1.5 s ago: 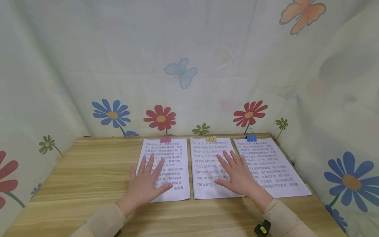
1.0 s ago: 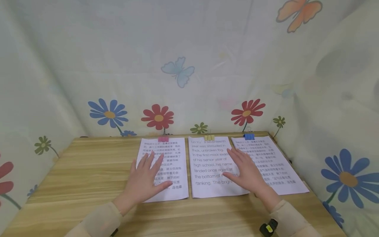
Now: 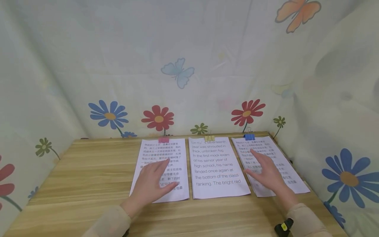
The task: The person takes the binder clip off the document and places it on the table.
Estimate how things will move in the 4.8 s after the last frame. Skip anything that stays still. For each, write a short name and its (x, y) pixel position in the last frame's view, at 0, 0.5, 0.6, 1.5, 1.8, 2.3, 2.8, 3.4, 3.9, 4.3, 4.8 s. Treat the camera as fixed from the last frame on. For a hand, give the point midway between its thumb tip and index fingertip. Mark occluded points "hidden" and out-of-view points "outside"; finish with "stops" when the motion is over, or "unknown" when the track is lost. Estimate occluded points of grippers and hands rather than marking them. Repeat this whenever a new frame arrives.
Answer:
left hand: (171, 170) (177, 168) (178, 168) (188, 169) (190, 170) (194, 170) (195, 171) (201, 169) (209, 168) (213, 169) (219, 167)
right hand: (243, 159) (255, 157) (258, 157) (272, 160) (275, 162) (279, 164) (279, 166) (280, 166) (281, 166) stops

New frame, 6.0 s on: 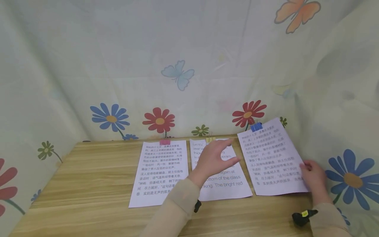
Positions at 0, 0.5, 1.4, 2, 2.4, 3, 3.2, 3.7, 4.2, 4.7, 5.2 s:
blue binder clip: (256, 127) (256, 111) (226, 111) (215, 112) (212, 115) (211, 114) (211, 114) (213, 112) (208, 101) (204, 110) (195, 130)
white document with Chinese text: (273, 157) (271, 147) (245, 152) (236, 155) (234, 157) (232, 157) (232, 157) (229, 155) (234, 149) (236, 148) (236, 148)
left hand: (232, 148) (231, 131) (217, 110) (207, 104) (204, 103) (202, 102) (203, 102) (205, 100) (197, 90) (192, 100) (185, 120)
right hand: (297, 162) (295, 154) (268, 155) (259, 155) (256, 155) (256, 154) (256, 154) (254, 154) (258, 153) stops

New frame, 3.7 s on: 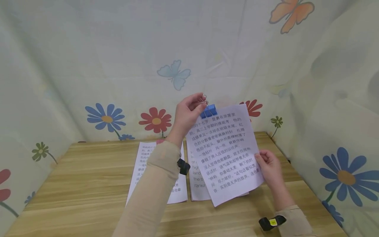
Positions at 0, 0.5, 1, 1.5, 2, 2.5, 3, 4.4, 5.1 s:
blue binder clip: (208, 111) (203, 101) (199, 110) (190, 129) (180, 140) (160, 147) (134, 150) (112, 168) (112, 167)
white document with Chinese text: (226, 154) (230, 149) (232, 147) (232, 147) (233, 147) (234, 147) (235, 148) (245, 146) (254, 146)
left hand: (201, 100) (193, 90) (187, 100) (181, 120) (170, 132) (152, 139) (127, 143) (105, 156) (103, 151)
right hand: (250, 154) (254, 152) (255, 152) (255, 153) (256, 153) (256, 154) (257, 154) (267, 153) (276, 155)

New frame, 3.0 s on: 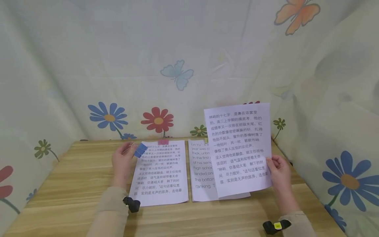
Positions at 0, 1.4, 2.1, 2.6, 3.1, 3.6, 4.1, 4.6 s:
blue binder clip: (140, 150) (116, 168) stops
white document with Chinese text: (240, 149) (250, 148) (258, 148) (265, 151) (267, 155) (267, 159) (266, 160) (265, 162)
left hand: (132, 143) (109, 156) (107, 150) (108, 148) (112, 148) (120, 150) (128, 151) (131, 152)
right hand: (262, 156) (272, 156) (280, 157) (285, 159) (287, 161) stops

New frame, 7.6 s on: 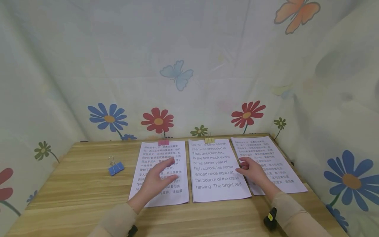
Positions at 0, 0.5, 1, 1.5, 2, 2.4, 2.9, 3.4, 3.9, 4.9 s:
yellow binder clip: (210, 140) (210, 140) (210, 140) (208, 141) (208, 140) (208, 141) (207, 140) (207, 130) (204, 122) (192, 120)
white document with English text: (216, 169) (216, 169) (214, 169) (213, 169) (215, 168) (215, 168) (215, 167) (217, 163) (215, 161) (205, 163)
left hand: (174, 166) (180, 165) (182, 165) (182, 165) (181, 165) (181, 165) (181, 165) (183, 156) (184, 137) (182, 113)
right hand: (233, 163) (233, 163) (233, 165) (232, 165) (232, 165) (232, 164) (232, 162) (234, 159) (235, 155) (226, 156)

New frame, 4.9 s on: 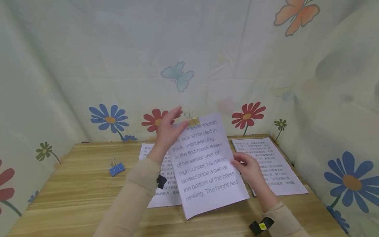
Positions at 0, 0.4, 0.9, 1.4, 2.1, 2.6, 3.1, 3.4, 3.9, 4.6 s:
yellow binder clip: (192, 121) (191, 120) (190, 121) (190, 120) (179, 114) (174, 122) (169, 132) (161, 138) (144, 147) (119, 154)
white document with English text: (205, 164) (202, 163) (200, 163) (199, 163) (209, 157) (214, 156) (217, 156) stops
left hand: (182, 114) (185, 109) (185, 110) (184, 109) (171, 105) (167, 113) (162, 123) (155, 130) (137, 139) (110, 148)
right hand: (226, 157) (223, 157) (222, 157) (221, 157) (229, 156) (235, 155) (238, 156) stops

